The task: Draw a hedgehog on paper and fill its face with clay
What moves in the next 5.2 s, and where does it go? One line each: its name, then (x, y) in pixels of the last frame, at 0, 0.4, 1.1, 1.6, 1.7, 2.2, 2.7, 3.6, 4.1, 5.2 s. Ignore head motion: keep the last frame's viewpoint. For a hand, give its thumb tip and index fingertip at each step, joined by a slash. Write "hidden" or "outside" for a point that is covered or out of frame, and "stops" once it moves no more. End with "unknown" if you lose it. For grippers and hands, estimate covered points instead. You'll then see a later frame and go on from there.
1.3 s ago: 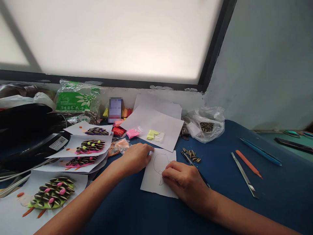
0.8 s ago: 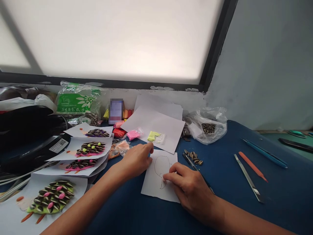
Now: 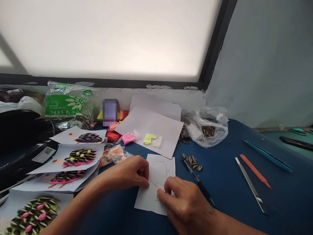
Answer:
white paper with hedgehog outline: (156, 184) (156, 183) (157, 185) (157, 184) (157, 185) (157, 184) (156, 184) (157, 184) (156, 183) (150, 198)
piece of peach clay: (159, 191) (159, 192) (159, 195) (158, 195) (158, 196) (159, 194) (159, 193) (159, 194) (159, 194) (142, 201)
left hand: (147, 185)/(146, 183) (146, 184)/(145, 183) (145, 184)/(145, 184) (145, 183)/(145, 184) (145, 182)/(145, 183) (146, 182)/(145, 183) (145, 183)/(145, 184) (146, 183)/(145, 184) (145, 183)/(145, 183) (149, 175)/(151, 167)
right hand: (170, 202)/(160, 200) (168, 204)/(157, 200) (176, 198)/(163, 196) (169, 191)/(159, 191) (169, 192)/(161, 190) (172, 193)/(161, 190) (175, 193)/(162, 186) (169, 194)/(159, 190) (177, 197)/(159, 190) (169, 205)/(155, 201)

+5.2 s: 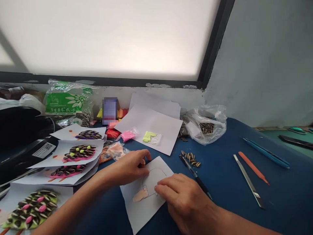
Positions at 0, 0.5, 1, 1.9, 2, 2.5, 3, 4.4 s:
left hand: (147, 171)/(150, 163) (148, 172)/(154, 166) (145, 173)/(151, 166) (140, 178)/(147, 175) stops
right hand: (167, 198)/(154, 194) (166, 207)/(156, 205) (163, 200)/(147, 192) (159, 201)/(143, 192) (158, 201)/(143, 193) (157, 196)/(149, 195) (159, 199)/(146, 194) (162, 194)/(144, 191)

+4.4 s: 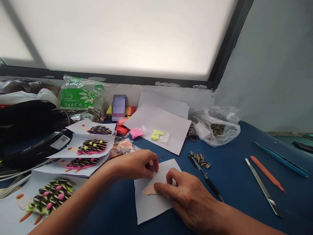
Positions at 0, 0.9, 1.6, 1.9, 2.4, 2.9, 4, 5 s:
white paper with hedgehog outline: (159, 189) (160, 189) (160, 189) (160, 188) (163, 182) stops
piece of peach clay: (149, 190) (150, 190) (146, 191) (148, 190) (154, 184) (154, 183) (150, 183) (149, 184)
left hand: (149, 176)/(156, 174) (144, 178)/(156, 175) (143, 179)/(156, 175) (148, 173)/(156, 171) (152, 169)/(152, 164) (154, 166)/(155, 164) (152, 165)/(154, 164) (152, 164)/(153, 164)
right hand: (172, 194)/(154, 189) (165, 196)/(149, 187) (162, 205)/(145, 193) (163, 201)/(147, 188) (172, 185)/(159, 178) (165, 183)/(152, 180) (163, 191)/(153, 189) (158, 197)/(148, 188)

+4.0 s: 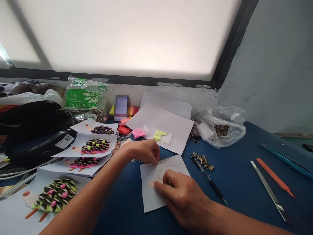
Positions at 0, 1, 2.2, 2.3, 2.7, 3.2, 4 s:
left hand: (155, 165)/(156, 164) (154, 165)/(155, 165) (155, 175)/(157, 173) stops
right hand: (165, 192)/(155, 190) (160, 199)/(150, 189) (159, 199)/(149, 185) (160, 197)/(148, 182) (160, 197)/(149, 187) (165, 198)/(152, 188) (169, 193)/(162, 193)

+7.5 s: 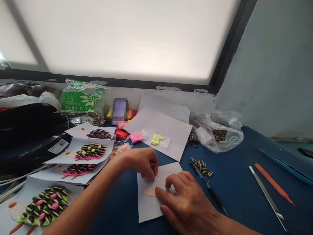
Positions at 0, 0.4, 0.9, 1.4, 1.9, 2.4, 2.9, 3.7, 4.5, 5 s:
right hand: (163, 204)/(157, 195) (167, 198)/(160, 190) (164, 200)/(156, 191) (166, 198)/(158, 193) (164, 198)/(155, 189) (165, 196)/(158, 193) (163, 200)/(156, 192) (165, 198)/(158, 192) (166, 198)/(156, 188) (165, 198)/(157, 187)

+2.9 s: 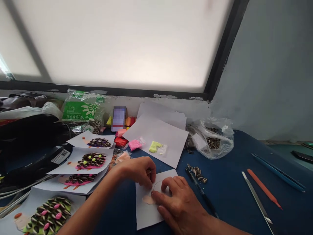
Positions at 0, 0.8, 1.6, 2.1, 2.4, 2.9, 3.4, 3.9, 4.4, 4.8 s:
left hand: (149, 189)/(152, 184) (150, 186)/(152, 185) (150, 187)/(152, 184) (150, 186)/(153, 185) (149, 186)/(152, 185) (149, 187)/(152, 185) (149, 186)/(152, 185) (151, 185)/(152, 184) (160, 163)/(160, 162) (167, 167)/(166, 164)
right hand: (160, 206)/(153, 199) (162, 205)/(155, 199) (163, 205)/(154, 195) (162, 205)/(154, 194) (162, 203)/(155, 196) (161, 206)/(155, 196) (162, 205)/(155, 195) (162, 205)/(153, 189) (166, 196)/(157, 181) (163, 176)/(160, 168)

